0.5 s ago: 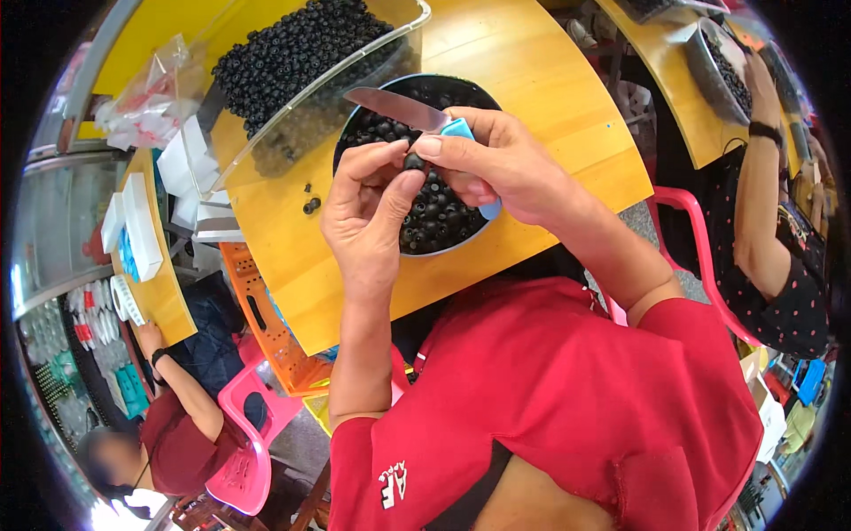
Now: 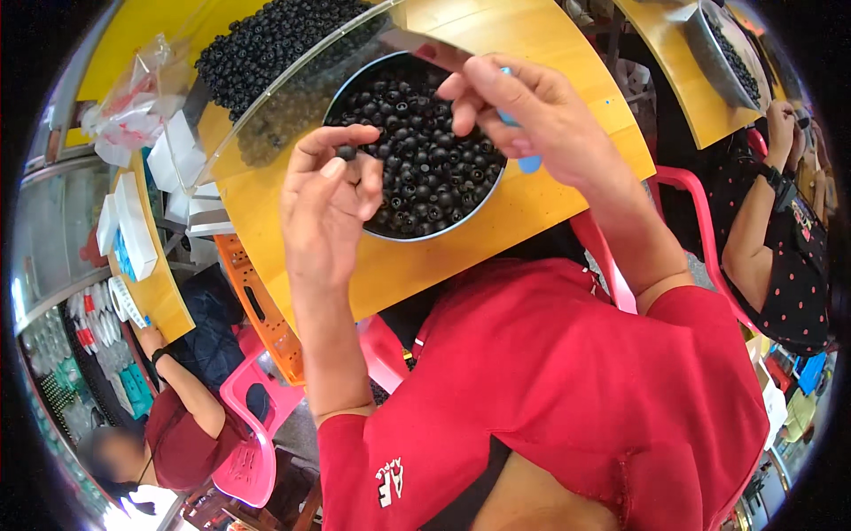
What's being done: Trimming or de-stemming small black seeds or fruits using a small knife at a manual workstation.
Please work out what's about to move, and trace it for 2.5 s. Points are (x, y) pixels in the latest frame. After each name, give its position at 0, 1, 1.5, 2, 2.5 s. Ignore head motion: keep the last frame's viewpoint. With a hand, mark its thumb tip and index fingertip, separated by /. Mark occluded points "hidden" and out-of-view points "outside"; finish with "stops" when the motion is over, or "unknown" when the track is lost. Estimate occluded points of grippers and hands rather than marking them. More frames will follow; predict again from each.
small knife with blue handle: (481, 69) (443, 98) (437, 103) (435, 100) (493, 68)
small round black fruit: hidden (415, 151) (416, 149) (404, 144) (341, 157)
left hand: (332, 156)/(348, 132) (433, 161)/(403, 139) (430, 158)/(399, 129) (420, 154)/(403, 127) (300, 134)/(325, 134)
right hand: (478, 66)/(447, 94) (422, 125)/(420, 135) (424, 122)/(437, 148) (423, 124)/(420, 144) (469, 86)/(448, 99)

